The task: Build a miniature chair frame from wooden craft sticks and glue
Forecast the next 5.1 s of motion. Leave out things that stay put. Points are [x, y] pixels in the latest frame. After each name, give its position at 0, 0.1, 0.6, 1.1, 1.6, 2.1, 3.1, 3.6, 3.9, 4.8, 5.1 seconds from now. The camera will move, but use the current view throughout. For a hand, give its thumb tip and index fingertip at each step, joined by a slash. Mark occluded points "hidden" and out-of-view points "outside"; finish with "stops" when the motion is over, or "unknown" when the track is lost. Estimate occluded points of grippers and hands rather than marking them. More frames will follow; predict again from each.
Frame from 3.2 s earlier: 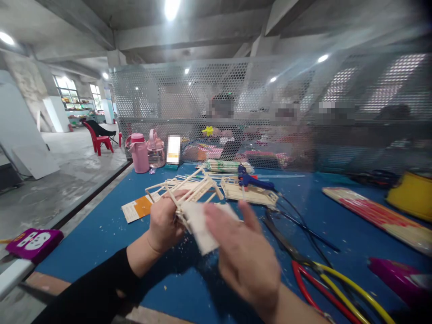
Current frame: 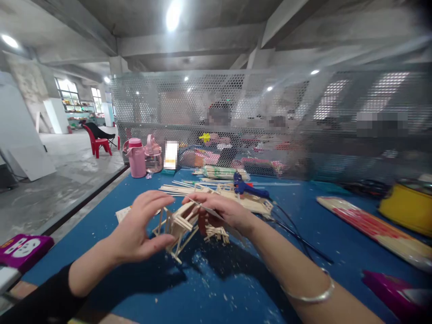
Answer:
wooden craft-stick chair frame: [181, 225] [179, 227] [182, 228] [186, 216] [186, 218] [193, 227] [198, 226] [193, 221] [190, 219] stops
white card with orange-printed side: [212, 212] [210, 216] [206, 211] [194, 230] [198, 236] [234, 234] [230, 255] [231, 251] [226, 248] [225, 248] [225, 243]
left hand: [169, 230]/[171, 202] [181, 236]/[187, 208] [181, 226]/[184, 213] [183, 223]/[183, 211] [182, 229]/[184, 212] [196, 254]/[184, 204] [202, 250]/[204, 229] [209, 247]/[213, 239] stops
right hand: [198, 213]/[184, 210] [193, 212]/[180, 209] [192, 196]/[184, 201] [201, 231]/[183, 213] [196, 238]/[184, 211] [239, 224]/[224, 207] [230, 239]/[217, 241] [228, 251]/[218, 240] [226, 249]/[212, 247] [225, 248]/[212, 250] [224, 251]/[211, 242]

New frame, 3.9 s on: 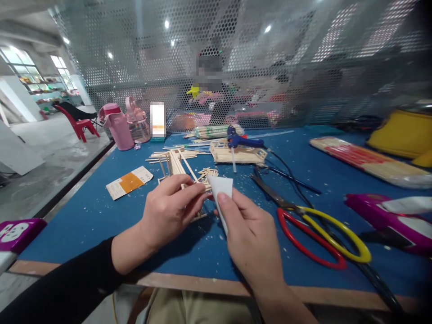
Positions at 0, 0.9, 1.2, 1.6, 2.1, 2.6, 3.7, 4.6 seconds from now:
wooden craft-stick chair frame: [181, 176] [181, 175] [179, 176] [179, 178] [178, 177] [174, 181] [178, 189] [180, 189]
white card with orange-printed side: [221, 195] [220, 195] [220, 191] [220, 199] [219, 193] [235, 194] [207, 193] [213, 183]
left hand: [203, 196]/[205, 189] [202, 197]/[205, 189] [201, 197]/[204, 188] [201, 197]/[204, 188] [201, 197]/[203, 189] [181, 205]/[185, 194] [179, 204]/[178, 203] [168, 214]/[166, 220]
right hand: [221, 195]/[206, 197] [220, 195]/[207, 200] [219, 197]/[205, 193] [217, 201]/[204, 188] [218, 201]/[205, 188] [232, 200]/[216, 185] [207, 201]/[190, 180] [213, 188]/[198, 175]

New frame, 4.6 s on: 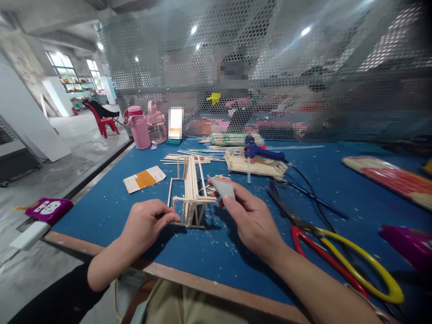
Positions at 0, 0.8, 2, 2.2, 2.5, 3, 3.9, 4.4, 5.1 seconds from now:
wooden craft-stick chair frame: [191, 192] [193, 183] [187, 182] [186, 182] [185, 182] stops
white card with orange-printed side: [224, 190] [227, 192] [217, 212] [218, 213] [217, 213] [217, 199] [225, 219] [220, 210] [221, 216]
left hand: [177, 213]/[175, 218] [199, 200]/[202, 189] stops
right hand: [224, 195]/[210, 181] [224, 198]/[215, 184] [215, 204]/[205, 214] [214, 198]/[208, 214] [213, 195]/[208, 212] [211, 193]/[204, 200] [210, 183]/[205, 188] stops

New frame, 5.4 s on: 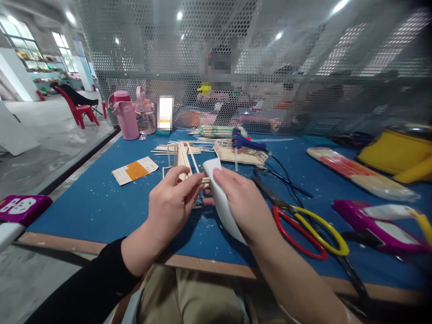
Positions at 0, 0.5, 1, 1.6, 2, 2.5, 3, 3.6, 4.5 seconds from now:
wooden craft-stick chair frame: [183, 168] [183, 168] [184, 170] [184, 169] [184, 167] [190, 166] [196, 163] [176, 166] [182, 180]
white card with orange-printed side: [220, 199] [221, 200] [222, 210] [221, 205] [223, 209] [229, 169] [218, 158] [251, 161] [245, 181]
left hand: [199, 184]/[201, 176] [200, 184]/[202, 176] [199, 184]/[202, 176] [199, 184]/[202, 176] [199, 185]/[202, 177] [215, 186]/[206, 177] [202, 181]/[204, 180] [164, 188]/[173, 179] [155, 194]/[166, 188]
right hand: [211, 169]/[202, 174] [213, 171]/[201, 173] [212, 172]/[201, 174] [209, 170]/[200, 173] [210, 172]/[201, 178] [228, 140]/[217, 147] [216, 157]/[205, 152] [257, 137]/[240, 137] [226, 153]/[218, 162]

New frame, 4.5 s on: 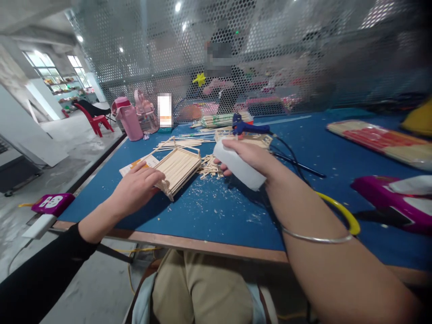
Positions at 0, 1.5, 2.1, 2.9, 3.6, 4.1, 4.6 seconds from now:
wooden craft-stick chair frame: [175, 170] [168, 167] [171, 164] [167, 154] [166, 171] [175, 176] [177, 184]
white card with orange-printed side: [239, 166] [231, 158] [223, 163] [222, 158] [210, 153] [219, 166] [215, 168]
left hand: [154, 185]/[163, 180] [94, 169]/[85, 150] [160, 184]/[166, 167] [168, 175]/[171, 164] [153, 181]/[149, 170] [178, 156]/[178, 159] [194, 148]/[188, 141]
right hand: [217, 140]/[212, 151] [224, 136]/[218, 138] [214, 142]/[212, 143] [214, 138]/[211, 138] [202, 144]/[201, 139] [213, 142]/[208, 149] [208, 145]/[202, 151]

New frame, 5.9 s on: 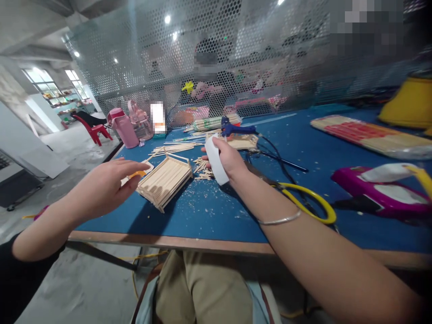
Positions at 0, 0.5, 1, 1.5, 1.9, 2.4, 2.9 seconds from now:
wooden craft-stick chair frame: [164, 181] [159, 175] [156, 175] [155, 172] [158, 169] [185, 194] [187, 186]
white card with orange-printed side: [216, 159] [209, 176] [211, 170] [210, 169] [218, 158] [208, 164] [212, 165]
left hand: [138, 178]/[148, 170] [143, 195]/[151, 190] [200, 228]/[198, 212] [166, 182]/[170, 172] [140, 148]/[148, 155] [158, 166]/[167, 166] [166, 158]/[174, 152]
right hand: [212, 138]/[205, 144] [194, 156]/[194, 162] [200, 149]/[199, 154] [199, 149]/[199, 153] [210, 137]/[210, 140] [192, 149]/[195, 149] [199, 144]/[199, 149]

